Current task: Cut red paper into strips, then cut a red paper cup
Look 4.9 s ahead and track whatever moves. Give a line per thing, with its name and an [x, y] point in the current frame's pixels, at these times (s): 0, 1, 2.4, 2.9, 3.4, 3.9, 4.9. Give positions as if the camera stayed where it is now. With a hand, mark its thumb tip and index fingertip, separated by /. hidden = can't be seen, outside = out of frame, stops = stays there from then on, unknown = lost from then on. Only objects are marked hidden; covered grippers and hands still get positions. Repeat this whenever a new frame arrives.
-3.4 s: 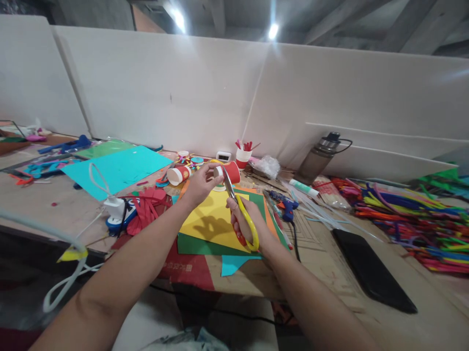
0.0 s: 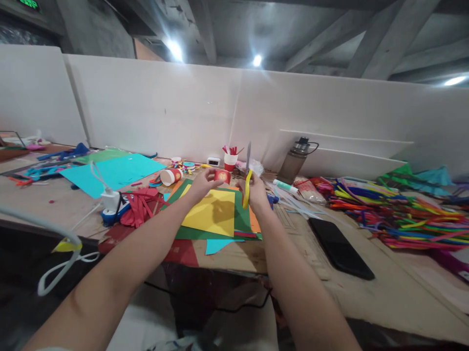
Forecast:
left hand: [224, 181]/[221, 172] [223, 172]/[225, 167] [226, 177]/[224, 175] [225, 175]/[227, 176] stops

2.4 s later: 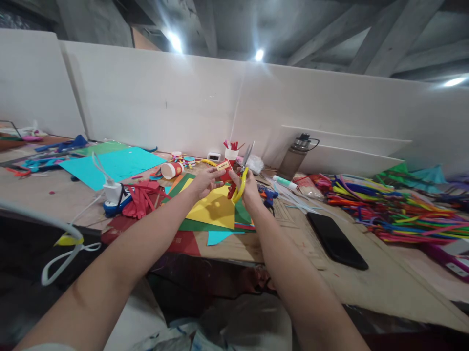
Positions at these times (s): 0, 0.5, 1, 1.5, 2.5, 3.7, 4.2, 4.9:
yellow-handled scissors: hidden [242, 174] [242, 173] [242, 174] [243, 175] [243, 176] [237, 178] [226, 185]
red paper cup: [224, 173] [225, 174] [224, 175] [224, 175] [223, 173] [230, 175] [209, 159] [206, 157]
left hand: [227, 170]/[225, 169] [227, 168]/[228, 169] [223, 167]/[225, 169] [224, 168]/[226, 170] [224, 166]/[223, 168] [233, 175]/[233, 180] [208, 157]/[209, 160] [206, 157]/[205, 161]

